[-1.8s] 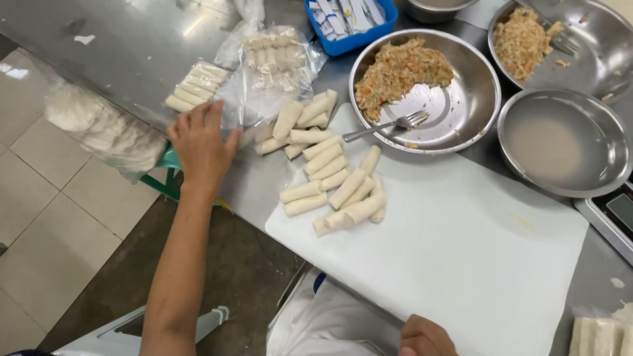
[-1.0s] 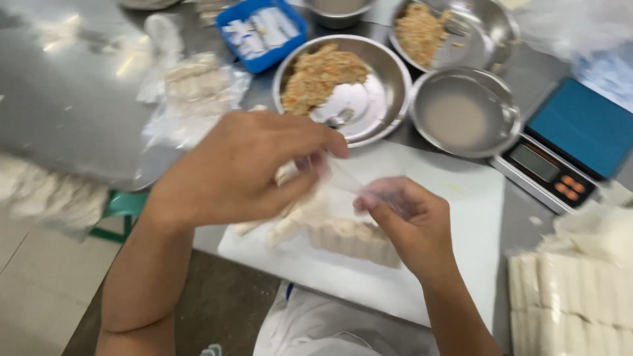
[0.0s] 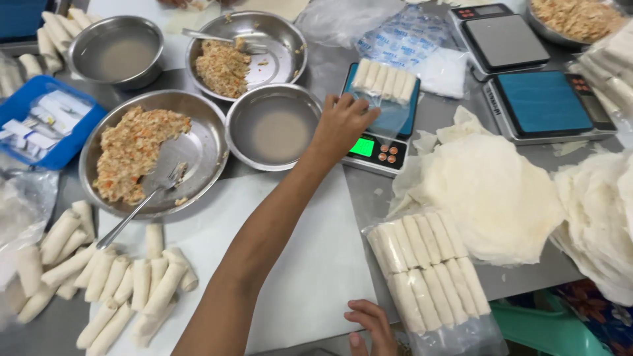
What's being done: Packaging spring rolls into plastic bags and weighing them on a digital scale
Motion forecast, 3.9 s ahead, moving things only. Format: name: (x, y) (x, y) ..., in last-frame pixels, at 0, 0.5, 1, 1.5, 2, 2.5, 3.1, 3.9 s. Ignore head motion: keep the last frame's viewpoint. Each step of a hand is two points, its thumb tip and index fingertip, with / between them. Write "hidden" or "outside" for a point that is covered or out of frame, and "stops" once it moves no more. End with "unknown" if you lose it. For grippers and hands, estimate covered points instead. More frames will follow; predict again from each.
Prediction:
bunch of white spring rolls: (111, 277) (111, 277) (110, 270) (118, 269) (71, 276) (170, 224) (364, 88) (383, 91)
single white spring roll: hidden hidden hidden hidden hidden (196, 262) (431, 173) (406, 107)
left hand: (363, 115)/(373, 112) (296, 227)/(290, 216) (125, 298)/(80, 263) (128, 300)/(96, 250) (91, 299)/(51, 257) (199, 247)/(160, 211) (379, 106)/(350, 89) (370, 51)/(352, 53)
right hand: (356, 331)/(345, 316) (318, 324)/(311, 308) (190, 296)/(146, 295) (194, 292)/(166, 292) (192, 303)/(150, 294) (173, 280)/(202, 206) (428, 168)/(424, 150) (420, 107)/(415, 102)

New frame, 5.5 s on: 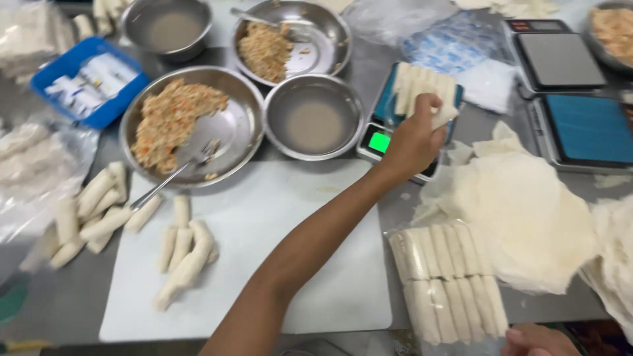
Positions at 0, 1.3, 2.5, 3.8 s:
clear plastic bag of spring rolls: (425, 84) (425, 84) (425, 84) (428, 110)
bunch of white spring rolls: (415, 94) (415, 94) (415, 94) (421, 106)
single white spring roll: (443, 117) (119, 268) stops
single white spring roll: hidden (190, 249) (428, 102) hidden
left hand: (437, 129)/(433, 114) (174, 213)/(215, 240) (440, 99)/(429, 91) (422, 100)/(399, 97)

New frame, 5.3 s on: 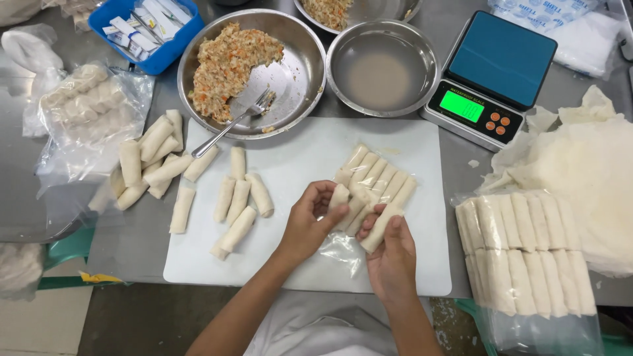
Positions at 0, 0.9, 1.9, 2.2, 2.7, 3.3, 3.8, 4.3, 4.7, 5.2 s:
bunch of white spring rolls: (360, 210) (357, 232) (373, 254) (383, 243) (373, 232) (370, 246) (375, 250) (385, 238) (383, 233) (378, 237)
left hand: (346, 208)/(337, 189) (331, 240)/(339, 215) (368, 267)/(371, 240) (354, 208)/(343, 189) (328, 207)/(340, 201) (353, 235)/(360, 212) (364, 245)/(368, 219) (362, 218)/(354, 197) (345, 219)/(349, 204) (361, 231)/(365, 206)
right hand: (399, 218)/(376, 209) (382, 238)/(365, 217) (380, 258)/(367, 226) (381, 230)/(372, 210) (370, 213)/(361, 200) (386, 228)/(364, 214) (379, 240)/(366, 228) (384, 223)/(376, 213) (383, 217)/(375, 208) (382, 226)/(373, 220)

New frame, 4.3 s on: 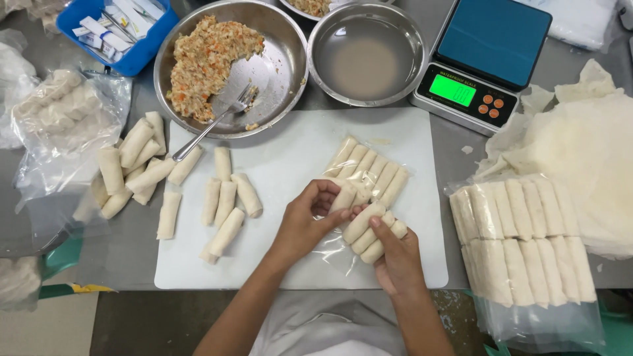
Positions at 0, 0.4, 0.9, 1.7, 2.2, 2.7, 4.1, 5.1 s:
bunch of white spring rolls: (374, 232) (372, 226) (366, 232) (386, 241) (381, 241) (375, 239) (383, 243) (371, 248)
left hand: (349, 213)/(340, 192) (330, 216)/(335, 199) (346, 228)/(350, 202) (325, 199)/(333, 185) (333, 205)/(352, 199) (344, 221)/(354, 205) (342, 218)/(341, 192) (357, 263)/(348, 216)
right hand: (372, 217)/(365, 206) (372, 211)/(364, 201) (370, 220)/(362, 213) (390, 228)/(384, 221) (388, 230)/(378, 217) (388, 234)/(373, 218) (395, 240)/(376, 216) (393, 245)/(370, 219)

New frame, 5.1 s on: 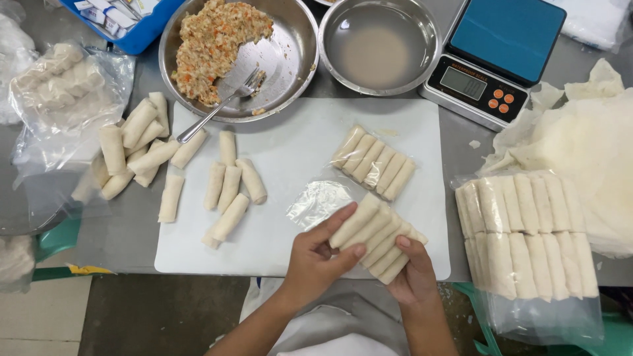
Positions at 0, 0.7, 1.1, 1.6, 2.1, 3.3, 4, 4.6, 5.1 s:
clear plastic bag of spring rolls: (364, 172) (364, 172) (359, 177) (360, 175) (358, 174) (359, 178) (350, 186) (341, 187) (346, 192)
bunch of white spring rolls: (377, 237) (328, 218) (283, 265) (303, 295) (287, 241) (294, 259) (290, 248) (315, 222) (336, 213)
left hand: (364, 252)/(355, 205) (339, 261)/(291, 190) (276, 301)/(264, 229) (275, 320)/(304, 252) (280, 268)/(268, 211) (274, 285)/(290, 227) (290, 273)/(264, 218) (320, 248)/(288, 200) (342, 240)/(312, 191)
right hand: (399, 236)/(376, 209) (352, 210)/(334, 164) (333, 247)/(335, 241) (334, 239)/(332, 237) (341, 242)/(339, 237) (341, 251)/(352, 237) (334, 244)/(342, 230) (364, 184)/(333, 162) (383, 172)/(336, 165)

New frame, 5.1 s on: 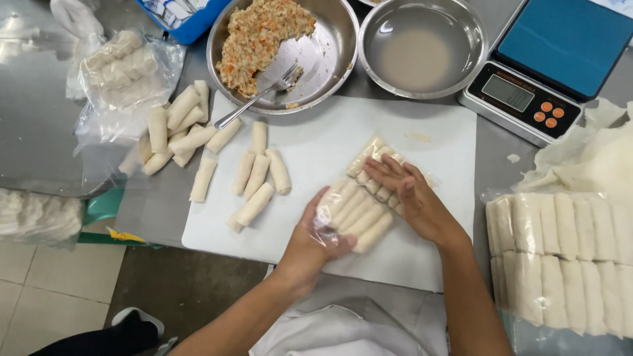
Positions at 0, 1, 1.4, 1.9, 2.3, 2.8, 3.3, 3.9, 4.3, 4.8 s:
left hand: (358, 242)/(334, 191) (327, 260)/(349, 249) (323, 252)/(315, 209) (316, 245)/(311, 209) (319, 209)/(313, 207) (310, 232)/(320, 221) (309, 251)/(319, 248) (321, 229)/(338, 187) (323, 235)/(338, 198) (340, 241)/(357, 243)
right hand: (406, 178)/(360, 167) (342, 279)/(352, 297) (334, 249)/(338, 193) (362, 208)/(356, 180) (355, 211)/(347, 185) (375, 198)/(367, 173) (315, 233)/(321, 218) (367, 241)/(364, 237) (334, 272)/(356, 291) (344, 270)/(349, 288)

